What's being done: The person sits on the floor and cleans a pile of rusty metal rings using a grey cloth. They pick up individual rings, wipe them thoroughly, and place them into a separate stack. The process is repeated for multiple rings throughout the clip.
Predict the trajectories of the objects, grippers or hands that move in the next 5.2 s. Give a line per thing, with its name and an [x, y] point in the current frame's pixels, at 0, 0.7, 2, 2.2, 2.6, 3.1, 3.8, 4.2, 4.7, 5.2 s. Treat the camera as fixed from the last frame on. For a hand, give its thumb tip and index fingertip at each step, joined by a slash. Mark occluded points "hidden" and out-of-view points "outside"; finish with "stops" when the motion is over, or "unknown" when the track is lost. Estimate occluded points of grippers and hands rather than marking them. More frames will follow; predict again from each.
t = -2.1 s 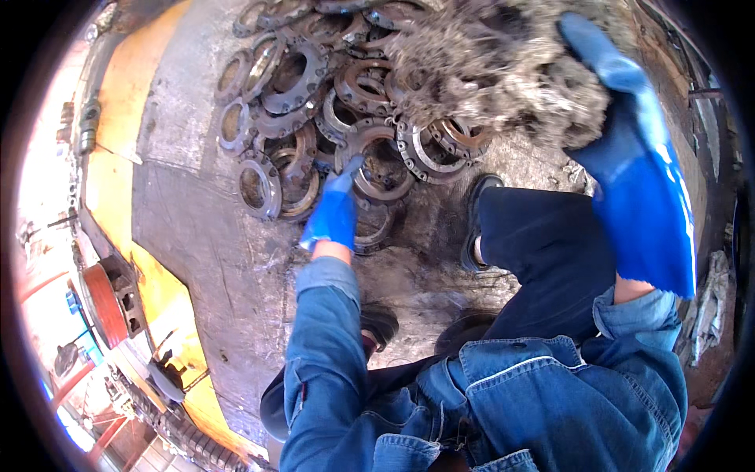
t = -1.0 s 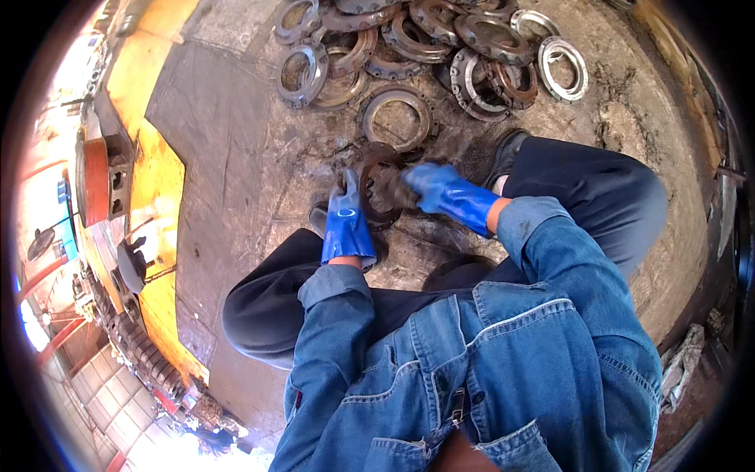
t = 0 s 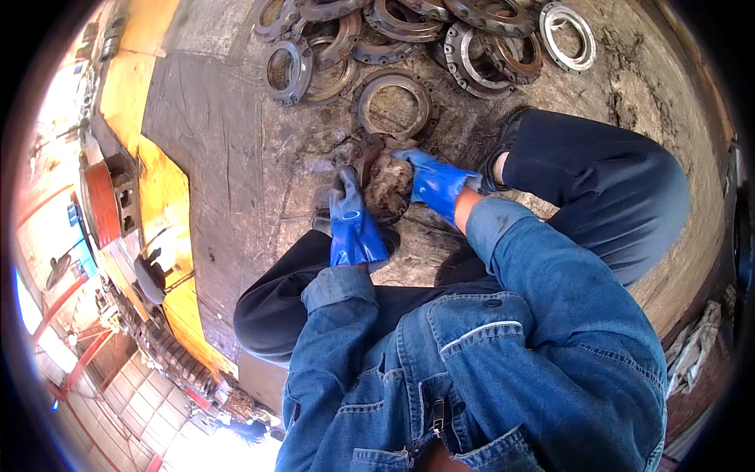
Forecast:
grey fibrous cleaning cloth: [389, 183] [360, 137] [444, 92] [422, 124] [385, 155] [397, 180] [394, 191] [396, 182] [375, 192] [407, 145]
rusty notched metal ring: [382, 179] [380, 174] [413, 167] [401, 177] [401, 181] [383, 182] [384, 181] [381, 174] [376, 180] [380, 182]
left hand: [351, 188]/[343, 169] [342, 154]/[359, 151] [397, 181]/[390, 169] [393, 171]/[393, 164] [348, 164]/[367, 155] [341, 168]/[353, 161] [346, 175]/[352, 171] [343, 171]/[345, 167] [343, 173]/[348, 170] [344, 173]/[350, 172]
right hand: [391, 157]/[381, 158] [379, 154]/[376, 126] [438, 100]/[446, 84] [430, 130]/[435, 114] [375, 159]/[373, 144] [417, 195]/[405, 179] [411, 194]/[400, 180] [395, 173]/[394, 178] [380, 204]/[372, 197] [410, 140]/[397, 140]

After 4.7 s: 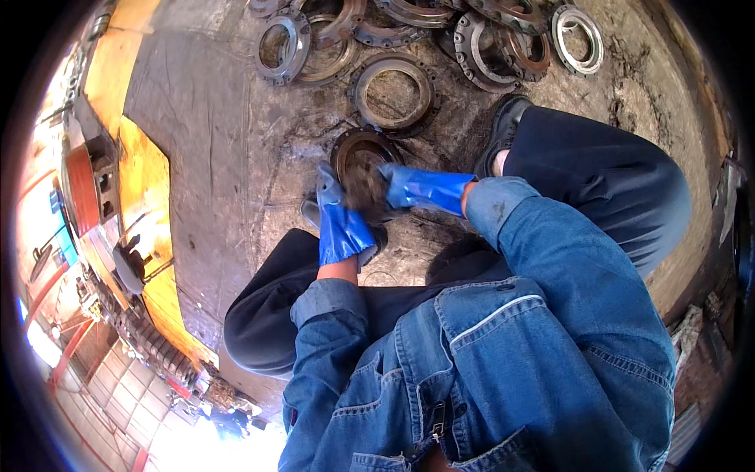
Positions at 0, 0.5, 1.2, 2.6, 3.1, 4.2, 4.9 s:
grey fibrous cleaning cloth: [367, 185] [399, 136] [390, 116] [471, 10] [502, 27] [372, 53] [363, 160]
rusty notched metal ring: [367, 172] [371, 175] [379, 184] [274, 344] [285, 328] hidden hidden
left hand: [333, 165]/[337, 161] [334, 165]/[340, 164] [356, 151]/[366, 157] [273, 322]/[272, 323] [299, 312]/[288, 318] [176, 129]/[205, 109] [323, 121]/[349, 93]
right hand: [371, 198]/[363, 190] [403, 132]/[389, 131] [402, 103]/[397, 106] outside outside/[521, 3] [476, 1]/outside [362, 190]/[333, 101]

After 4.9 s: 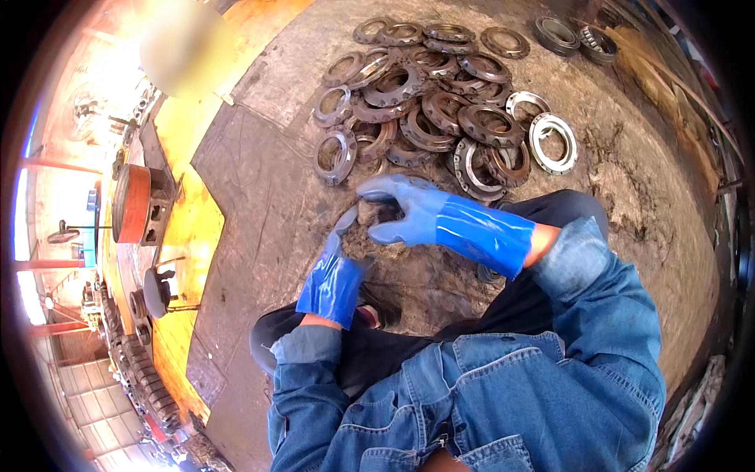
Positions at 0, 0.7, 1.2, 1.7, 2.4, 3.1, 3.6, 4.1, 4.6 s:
grey fibrous cleaning cloth: [377, 230] [377, 244] [483, 96] [515, 111] [480, 116] [430, 235] [371, 234] [378, 248] [361, 220]
rusty notched metal ring: [408, 200] [408, 200] [408, 200] [408, 206] [392, 193] [373, 227] [364, 234] stops
left hand: [357, 206]/[374, 193] [341, 216]/[369, 200] [409, 232]/[400, 222] [429, 228]/[427, 217] [412, 186]/[409, 180] [364, 206]/[362, 203] [339, 219]/[343, 221] [341, 215]/[347, 215] [328, 214]/[347, 215]
right hand: [374, 238]/[364, 190] [392, 276]/[355, 212] [476, 86]/[499, 44] [507, 130]/[525, 106] [481, 105]/[501, 85] [423, 234]/[422, 209] [381, 230]/[370, 230] [377, 236]/[368, 239] [357, 220]/[359, 211]

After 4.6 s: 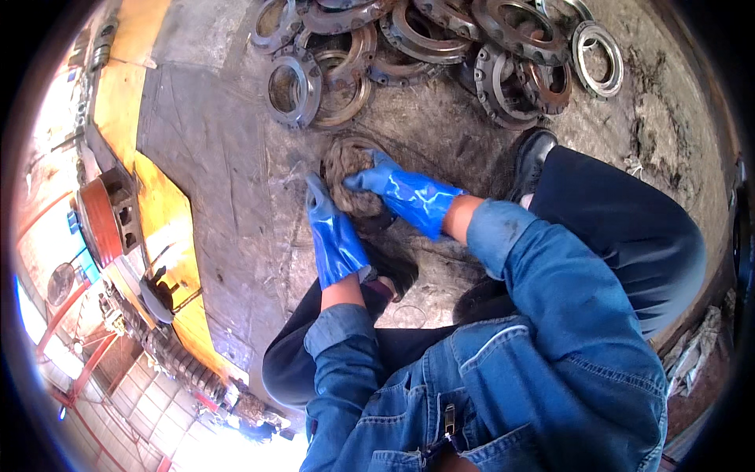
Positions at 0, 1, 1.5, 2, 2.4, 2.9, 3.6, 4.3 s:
grey fibrous cleaning cloth: [352, 175] [383, 221] [453, 153] [420, 189] [375, 247] [339, 218] [385, 196] [369, 194]
rusty notched metal ring: [357, 179] [362, 184] [393, 180] [329, 225] [365, 214] [372, 217] [367, 198] [369, 197]
left hand: [306, 174]/[331, 164] [322, 174]/[333, 167] [392, 180]/[377, 167] [345, 193]/[331, 183] [318, 206]/[343, 186] [324, 199]/[353, 188] [322, 188]/[347, 184] [326, 187]/[348, 180]
right hand: [347, 179]/[347, 159] [396, 210]/[380, 211] [456, 125]/[453, 110] [409, 190]/[399, 168] [407, 250]/[379, 237] [368, 203]/[327, 192] [403, 214]/[402, 195] [389, 229]/[374, 195]

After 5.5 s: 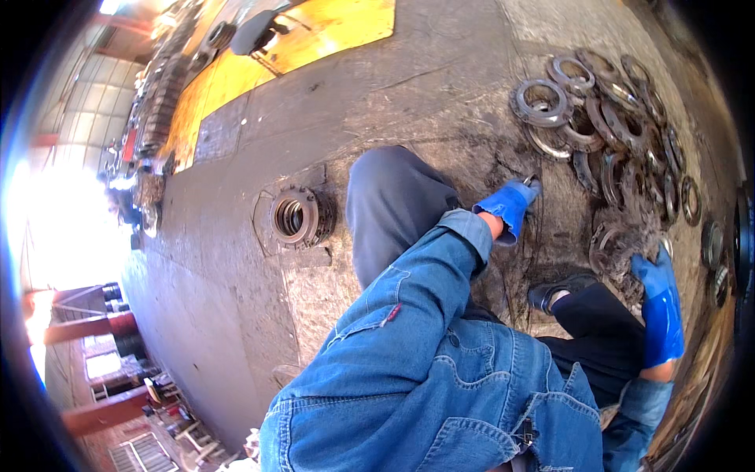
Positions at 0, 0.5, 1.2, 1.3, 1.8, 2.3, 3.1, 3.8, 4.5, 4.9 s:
grey fibrous cleaning cloth: [635, 234] [639, 203] [627, 246] [628, 246] [610, 236] [668, 197] [717, 273] [708, 261] [596, 205] [505, 196]
rusty notched metal ring: [527, 191] [434, 88] [316, 192] [314, 191] [307, 196] [303, 195] hidden hidden hidden hidden
rusty notched metal ring: [541, 101] [541, 101] [541, 101] [541, 101] [541, 101] [541, 101] [541, 101] [549, 103] [501, 192] [506, 183]
left hand: [539, 182]/[533, 191] [436, 63]/[427, 72] [294, 174]/[308, 175] [295, 174]/[309, 174] [300, 196]/[288, 185] [278, 168]/[272, 175] [549, 129]/[542, 105] [531, 116]/[534, 100] [508, 172]/[500, 177] [507, 160]/[498, 163]
right hand: [640, 251]/[642, 233] [645, 227]/[648, 211] [639, 252]/[640, 242] [639, 252]/[639, 242] [622, 242]/[623, 236] [687, 202]/[683, 198] [727, 304]/[728, 274] [714, 305]/[710, 273] [598, 210]/[605, 211] [503, 204]/[505, 195]

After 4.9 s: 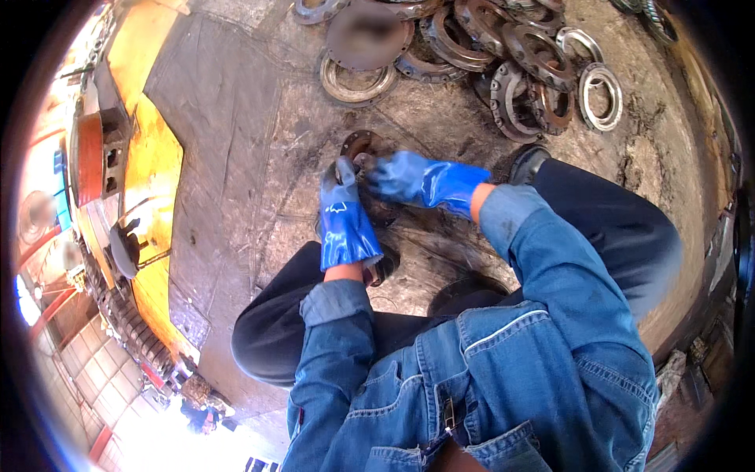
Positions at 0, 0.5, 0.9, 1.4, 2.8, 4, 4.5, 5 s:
grey fibrous cleaning cloth: [377, 183] [383, 191] [393, 179] [361, 197] [499, 119] [376, 189] [435, 138] [367, 131]
rusty notched metal ring: [366, 173] [374, 171] [374, 163] [368, 169] [398, 163] [377, 161] [372, 161] [366, 173]
left hand: [343, 158]/[344, 160] [357, 159]/[349, 160] [353, 149]/[349, 144] [333, 156]/[343, 159] [404, 161]/[386, 153] [336, 144]/[366, 129] [324, 138]/[351, 137] [326, 146]/[344, 164]
right hand: [384, 191]/[377, 182] [398, 198]/[387, 185] [412, 167]/[395, 166] [377, 202]/[368, 189] [517, 110]/[500, 99] [408, 196]/[389, 177] [435, 165]/[442, 133] [392, 141]/[379, 113]

